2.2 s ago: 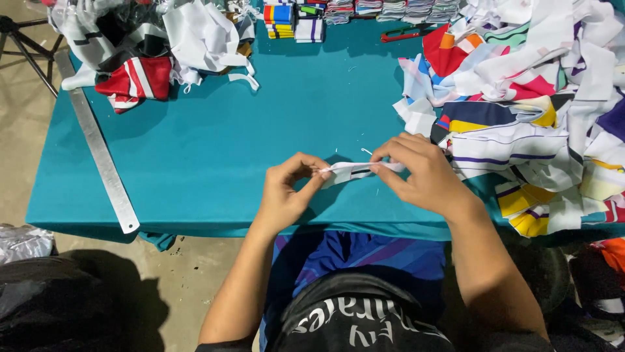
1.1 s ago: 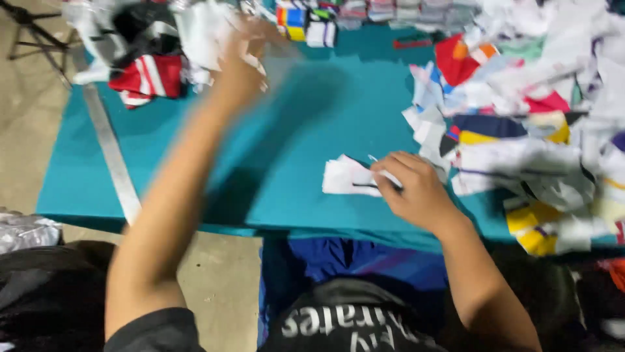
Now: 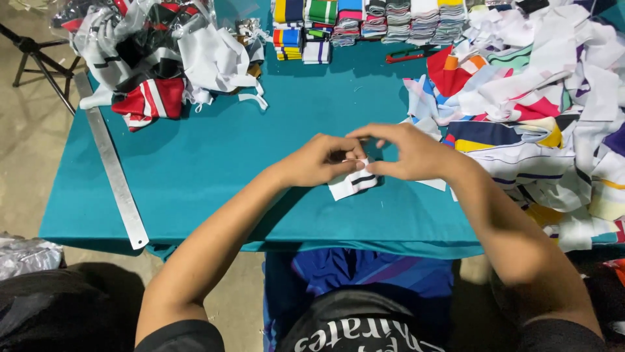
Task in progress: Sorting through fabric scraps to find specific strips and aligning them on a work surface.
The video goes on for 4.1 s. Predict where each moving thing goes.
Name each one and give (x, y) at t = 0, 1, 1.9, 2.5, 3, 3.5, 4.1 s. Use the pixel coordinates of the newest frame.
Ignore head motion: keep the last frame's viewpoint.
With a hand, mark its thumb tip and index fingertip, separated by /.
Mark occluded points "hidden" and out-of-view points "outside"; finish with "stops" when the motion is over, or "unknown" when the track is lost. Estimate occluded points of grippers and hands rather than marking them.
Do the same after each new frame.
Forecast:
white fabric strip with black stripe: (353, 181) (355, 153) (348, 95) (359, 90) (363, 78) stops
left hand: (360, 165)/(360, 169) (319, 121)/(333, 89) (355, 75)/(357, 53) (362, 63)/(362, 73) (361, 70)/(348, 74) (347, 71)/(346, 69) (342, 71)/(350, 69)
right hand: (369, 167)/(349, 140) (367, 140)/(364, 145) (351, 80)/(347, 78) (357, 73)/(352, 65) (367, 66)/(370, 71) (378, 76)/(374, 66) (391, 69)/(387, 69)

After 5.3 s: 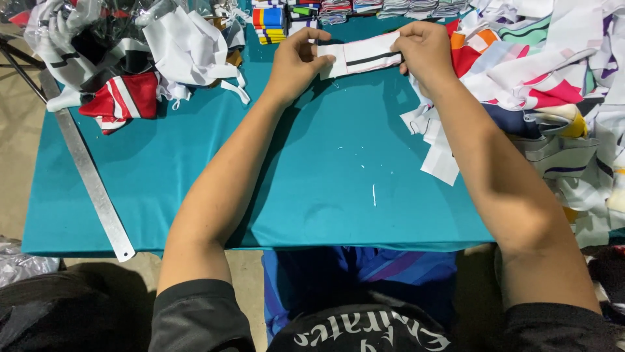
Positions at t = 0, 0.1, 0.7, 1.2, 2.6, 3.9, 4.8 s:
white fabric strip with black stripe: (359, 56) (358, 58) (343, 70) (351, 68) stops
left hand: (332, 56)/(330, 41) (333, 57)/(331, 41) (340, 59)/(338, 51) (346, 68)/(350, 62) (348, 69)/(338, 58) (344, 69)/(339, 66) (340, 68)/(342, 36)
right hand: (392, 46)/(388, 42) (391, 45)/(388, 38) (345, 71)/(352, 57) (358, 72)/(346, 35) (361, 65)/(359, 53) (362, 64)/(363, 50) (358, 69)/(353, 52)

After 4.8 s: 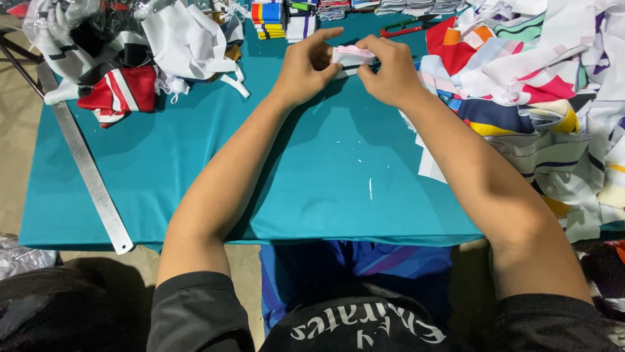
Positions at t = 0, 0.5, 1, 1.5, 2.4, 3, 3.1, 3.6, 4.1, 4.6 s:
left hand: (340, 63)/(343, 30) (348, 66)/(352, 53) (352, 55)/(347, 66) (356, 66)/(353, 61) (350, 61)/(335, 54) (348, 62)/(341, 57) (346, 60)/(341, 60) (346, 64)/(338, 55) (394, 122)/(396, 82) (397, 111)/(396, 52)
right hand: (358, 64)/(353, 46) (360, 58)/(352, 57) (359, 53)/(357, 52) (360, 59)/(355, 56) (364, 58)/(359, 54) (363, 60)/(361, 54) (361, 60)/(360, 54) (369, 61)/(364, 57) (335, 87)/(341, 31) (335, 81)/(349, 32)

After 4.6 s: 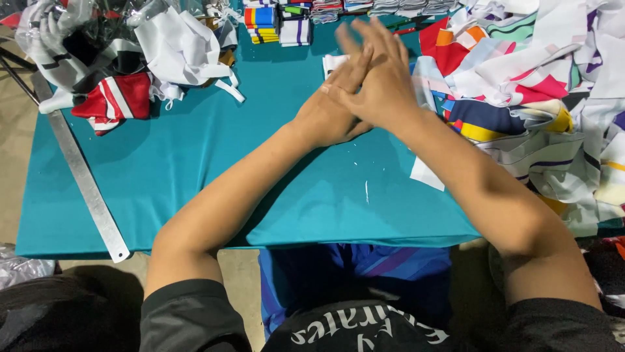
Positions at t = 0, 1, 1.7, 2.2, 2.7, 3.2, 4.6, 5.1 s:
white fabric strip with black stripe: (338, 66) (338, 66) (338, 66) (343, 69) (343, 71) (348, 69) stops
left hand: (390, 113)/(387, 55) (390, 121)/(396, 98) (384, 115)/(375, 99) (332, 62)/(323, 41) (335, 71)/(333, 61) (343, 70)/(328, 62) (342, 74)/(332, 75) (338, 73)/(341, 70)
right hand: (327, 84)/(340, 36) (329, 35)/(350, 76) (328, 26)/(350, 61) (387, 22)/(394, 1) (348, 69)/(351, 30) (355, 71)/(353, 65) (358, 66)/(350, 60) (361, 68)/(359, 62)

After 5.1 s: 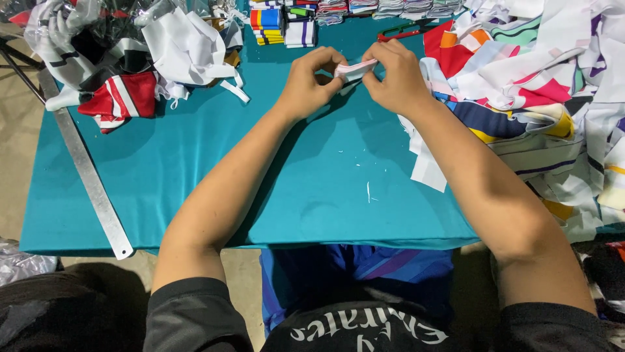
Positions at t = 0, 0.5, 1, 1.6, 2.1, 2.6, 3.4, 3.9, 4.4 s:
white fabric strip with black stripe: (354, 72) (358, 77) (354, 67) (346, 67) (347, 65) (346, 63) stops
left hand: (343, 75)/(346, 72) (352, 93)/(354, 76) (351, 67)/(351, 66) (346, 63)/(341, 65) (346, 63)/(345, 67) (346, 64)/(347, 66) (351, 76)/(351, 67) stops
right hand: (366, 70)/(364, 64) (364, 65)/(361, 66) (353, 73)/(354, 58) (344, 86)/(350, 71) (351, 72)/(354, 71) stops

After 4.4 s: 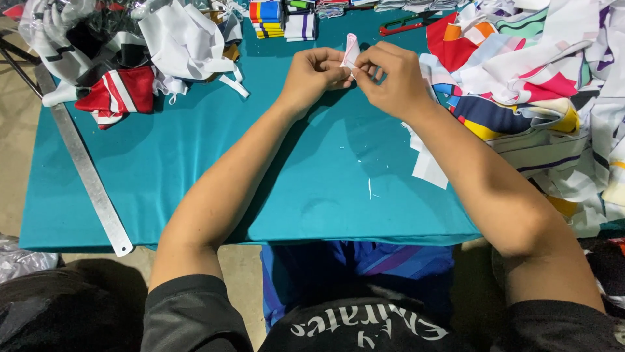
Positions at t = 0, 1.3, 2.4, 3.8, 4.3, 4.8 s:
white fabric strip with black stripe: (351, 55) (362, 70) (357, 64) stops
left hand: (351, 71)/(351, 64) (353, 70)/(356, 67) (351, 61)/(349, 66) (346, 61)/(347, 50) (342, 46)/(350, 68) (352, 65)/(349, 73)
right hand: (354, 70)/(354, 68) (365, 69)/(363, 65) (356, 65)/(353, 62) (364, 59)/(353, 60) (367, 57)/(353, 60) (357, 59)/(353, 53)

